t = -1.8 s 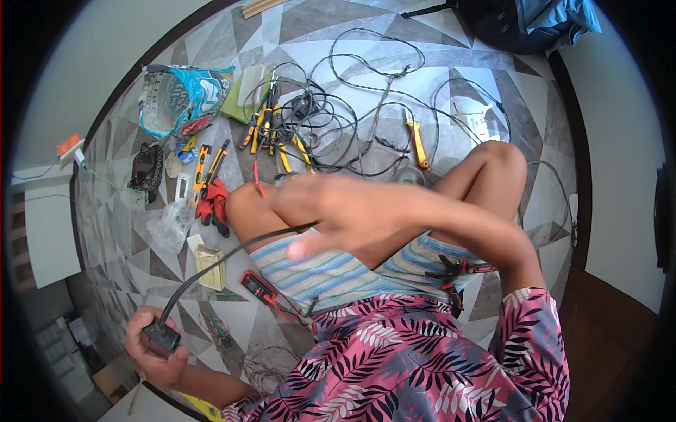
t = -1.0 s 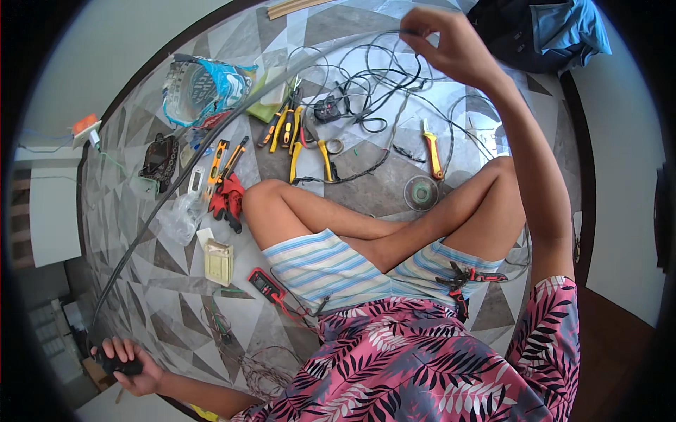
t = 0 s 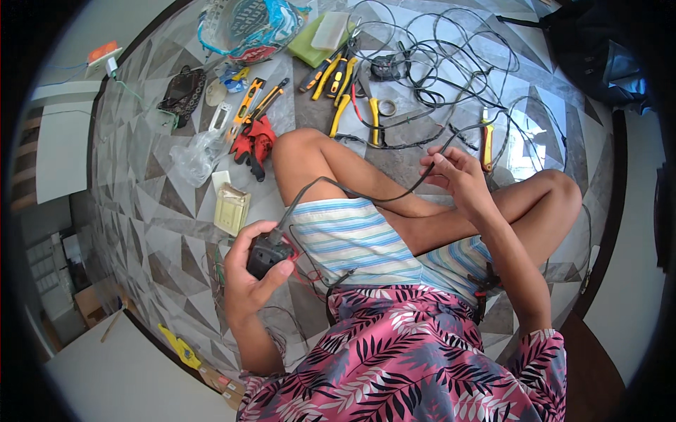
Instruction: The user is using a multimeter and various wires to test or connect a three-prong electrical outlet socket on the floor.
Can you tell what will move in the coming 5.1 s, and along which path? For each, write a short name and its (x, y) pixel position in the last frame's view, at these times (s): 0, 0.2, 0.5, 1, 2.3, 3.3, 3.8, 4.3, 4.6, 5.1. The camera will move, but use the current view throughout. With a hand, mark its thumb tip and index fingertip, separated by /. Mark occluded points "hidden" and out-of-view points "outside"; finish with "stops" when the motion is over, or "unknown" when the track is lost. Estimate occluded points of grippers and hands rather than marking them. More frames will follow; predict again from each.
black outlet socket: (268, 256) (261, 254) (295, 256) (300, 242) hidden (205, 286) (221, 289) (297, 262) (216, 282) (264, 254)
long black power cord: (375, 199) (387, 195) (388, 198) (400, 204) (382, 215) outside (408, 149) (357, 225) (330, 161) (397, 168)
left hand: (290, 265)/(270, 225) (276, 268)/(260, 232) (314, 262)/(301, 239) (315, 244)/(305, 223) (268, 192)/(275, 183) (157, 288)/(165, 284) (185, 276)/(193, 275) (273, 295)/(283, 276) (146, 286)/(150, 270) (233, 259)/(243, 248)
right hand: (436, 153)/(428, 153) (455, 156)/(448, 154) (454, 170)/(447, 161) (467, 180)/(460, 175) (453, 178)/(444, 177) unknown

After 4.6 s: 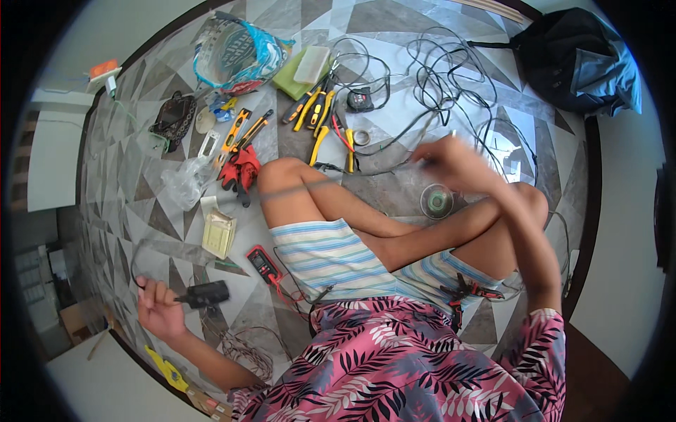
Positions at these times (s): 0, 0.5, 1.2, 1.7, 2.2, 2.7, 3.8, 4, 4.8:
black outlet socket: (207, 294) (252, 269) (246, 276) (258, 279) (261, 312) (264, 340) (209, 321) (207, 320) (214, 320)
long black power cord: (312, 185) (372, 190) (310, 213) (295, 199) (287, 253) (255, 242) (278, 219) (275, 228) (262, 224)
left hand: (142, 294)/(146, 280) (224, 273)/(233, 263) (227, 262)/(239, 248) (223, 272)/(239, 256) (199, 308)/(210, 299) (183, 333)/(185, 335) (144, 340)/(145, 342) (145, 339)/(145, 340) (154, 336)/(156, 333)
right hand: (431, 173)/(420, 166) (513, 137)/(511, 129) (405, 175)/(406, 172) (377, 168)/(370, 163) (320, 236)/(319, 234) (320, 201)/(318, 190) (352, 184)/(341, 195) (345, 206)/(340, 202) (346, 145)/(349, 156)

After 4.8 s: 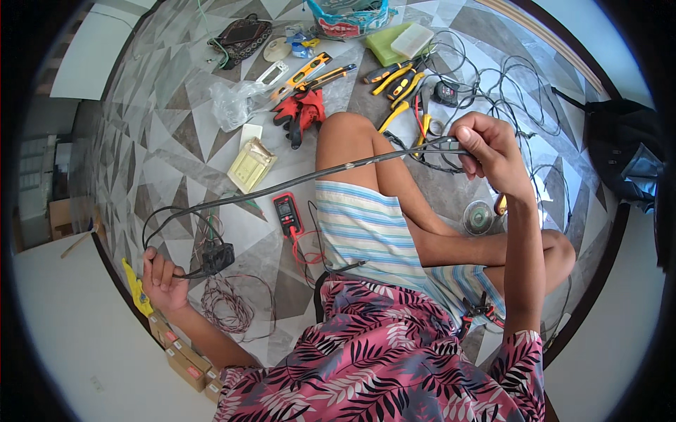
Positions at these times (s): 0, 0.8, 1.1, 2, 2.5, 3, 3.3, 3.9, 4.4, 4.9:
black outlet socket: (218, 258) (214, 264) (211, 252) (246, 272) stops
long black power cord: (333, 170) (329, 191) (332, 203) (399, 210) (406, 212) (399, 223) (415, 213) (421, 216) (419, 214) (415, 229)
left hand: (142, 257)/(147, 255) (177, 250)/(189, 253) (219, 266)/(221, 271) (400, 217)/(402, 208) (395, 221)/(397, 208) (381, 182)/(389, 185) (388, 190)/(391, 187) (387, 198)/(389, 194) (381, 197)/(383, 194) (385, 223)/(385, 216)
right hand: (456, 128)/(448, 139) (425, 154)/(417, 160) (401, 162)/(398, 172) (420, 217)/(423, 208) (421, 212)/(427, 202) (418, 220)/(417, 208) (420, 214)/(425, 207) (416, 222)/(410, 222) (409, 225)/(407, 221) (420, 229)/(408, 212)

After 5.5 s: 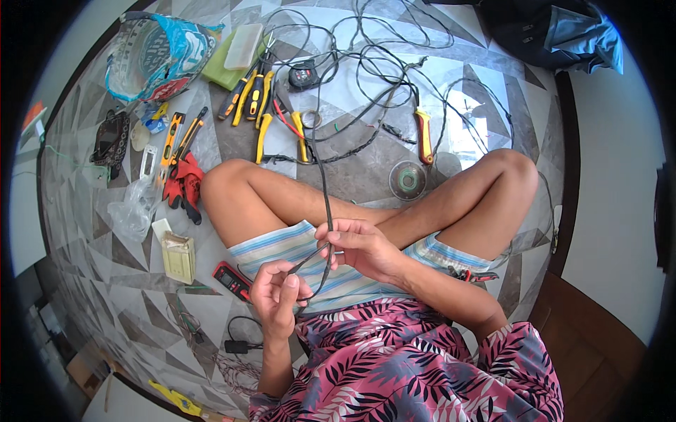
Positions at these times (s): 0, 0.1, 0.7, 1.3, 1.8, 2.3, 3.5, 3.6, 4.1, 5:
long black power cord: (330, 253) (328, 254) (337, 257) (359, 251) (367, 249) (366, 246) (368, 247) (368, 244) (369, 245) (363, 248)
red test probe with black lead: (286, 119) (286, 119) (286, 119) (286, 119) (291, 112) (297, 118) stops
left hand: (291, 276)/(290, 265) (292, 276)/(290, 264) (306, 276)/(309, 268) (283, 133)/(283, 133) (280, 102)/(284, 101) (297, 108)/(296, 108) (284, 107)/(293, 102) (276, 107)/(290, 100) (294, 111)/(297, 101) (286, 114)/(288, 104)
right hand: (330, 233)/(315, 236) (329, 232)/(314, 235) (343, 228)/(327, 231) (366, 232)/(348, 231) (374, 232)/(357, 230) (373, 230)/(355, 228) (374, 229)/(356, 226) (374, 228)/(357, 227) (375, 227)/(360, 227) (368, 229)/(353, 225)

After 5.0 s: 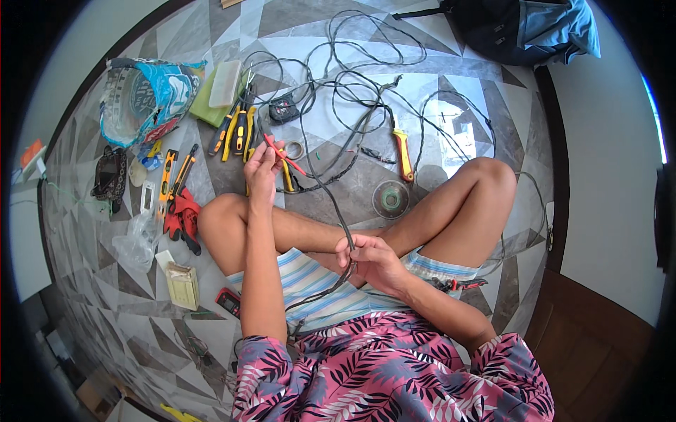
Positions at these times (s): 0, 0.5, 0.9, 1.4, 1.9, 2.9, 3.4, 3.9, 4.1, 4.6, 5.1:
long black power cord: (349, 269) (345, 281) (346, 257) (329, 273) (338, 286) (314, 261) (320, 255) (322, 247) stops
red test probe with black lead: (282, 155) (192, 49) (127, 46) (130, 46) (228, 62) hidden hidden hidden hidden hidden hidden
left hand: (270, 147)/(272, 136) (165, 37)/(180, 2) unknown
right hand: (352, 251)/(338, 248) (346, 282)/(331, 277) (340, 236)/(325, 215) (321, 252)/(303, 255) (339, 279)/(311, 263) (352, 212)/(336, 193) (336, 231)/(324, 206) (330, 267)/(315, 217) (329, 263)/(315, 219) (341, 233)/(327, 239) (342, 235)/(331, 242)

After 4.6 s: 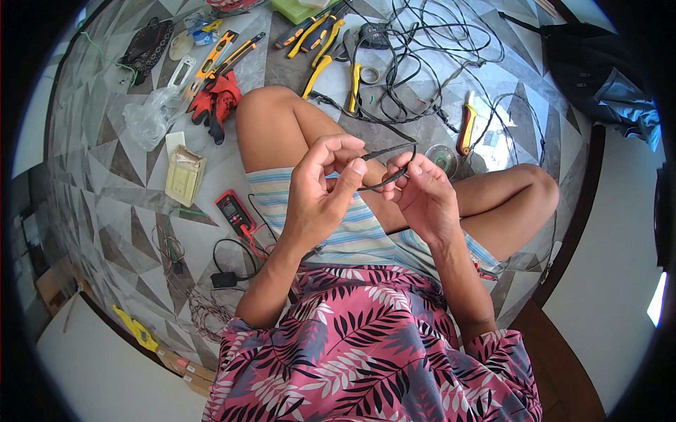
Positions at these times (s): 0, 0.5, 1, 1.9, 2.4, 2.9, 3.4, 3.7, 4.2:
long black power cord: (394, 173) (394, 174) (391, 173) (397, 216) (389, 212) (376, 182) (405, 179) (404, 175) (393, 181)
left hand: (363, 162)/(362, 147) (367, 176)/(368, 155) (381, 191)/(378, 171) (394, 203)/(398, 217) (390, 208)/(393, 221) (366, 171)/(379, 173) (401, 195)/(399, 186) (386, 176)/(388, 173) (382, 182)/(392, 179)
right hand: (417, 164)/(399, 165) (417, 167)/(402, 170) (410, 171)/(400, 170) (418, 202)/(416, 193) (409, 203)/(404, 198) (389, 181)/(388, 166) (405, 186)/(409, 180) (421, 185)/(421, 192) (399, 183)/(398, 174)

